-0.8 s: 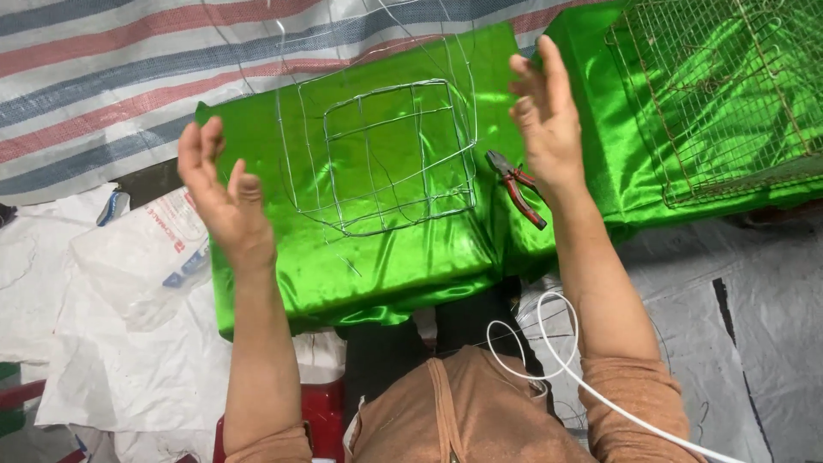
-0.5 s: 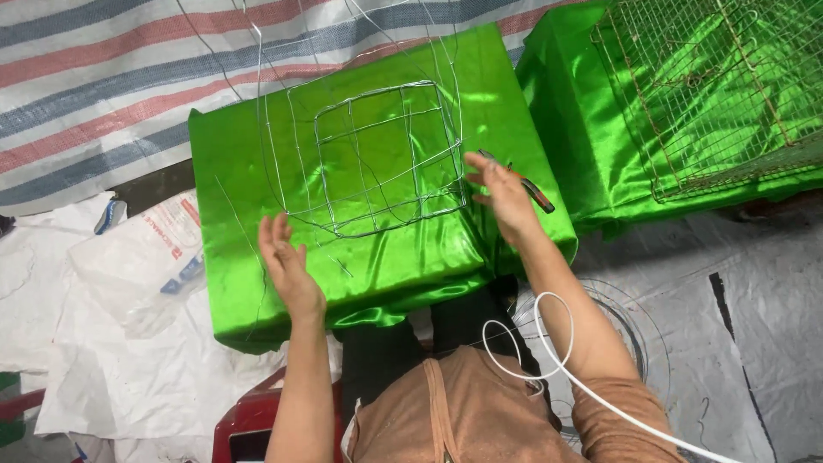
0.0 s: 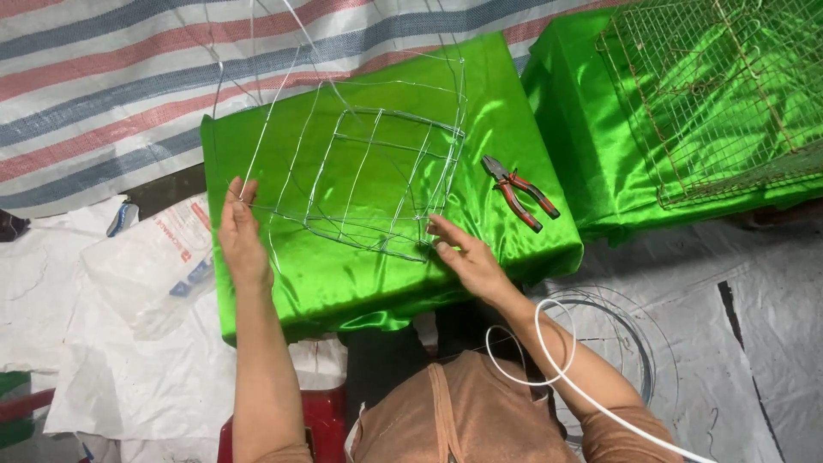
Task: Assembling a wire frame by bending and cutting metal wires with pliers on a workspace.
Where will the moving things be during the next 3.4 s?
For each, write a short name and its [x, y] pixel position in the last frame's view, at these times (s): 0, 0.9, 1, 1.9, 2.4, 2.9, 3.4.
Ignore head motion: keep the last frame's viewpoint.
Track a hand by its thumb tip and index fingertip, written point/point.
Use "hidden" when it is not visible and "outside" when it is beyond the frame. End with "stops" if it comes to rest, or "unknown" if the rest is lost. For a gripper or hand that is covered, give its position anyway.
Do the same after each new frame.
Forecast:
silver wire cage frame: [366, 167] [362, 162] [362, 164] [379, 161] [379, 161] [356, 168] [395, 156]
left hand: [232, 200]/[239, 181] [285, 248]/[293, 222] [294, 255]/[282, 225] [270, 245]/[277, 214] [302, 154]/[284, 132] [263, 153]/[272, 153] [318, 231]/[321, 221]
right hand: [441, 243]/[435, 217] [488, 134]/[449, 130] [496, 125]/[461, 123] [479, 199]/[459, 197] [451, 254]/[467, 229] [413, 235]/[412, 223] [537, 130]/[529, 123]

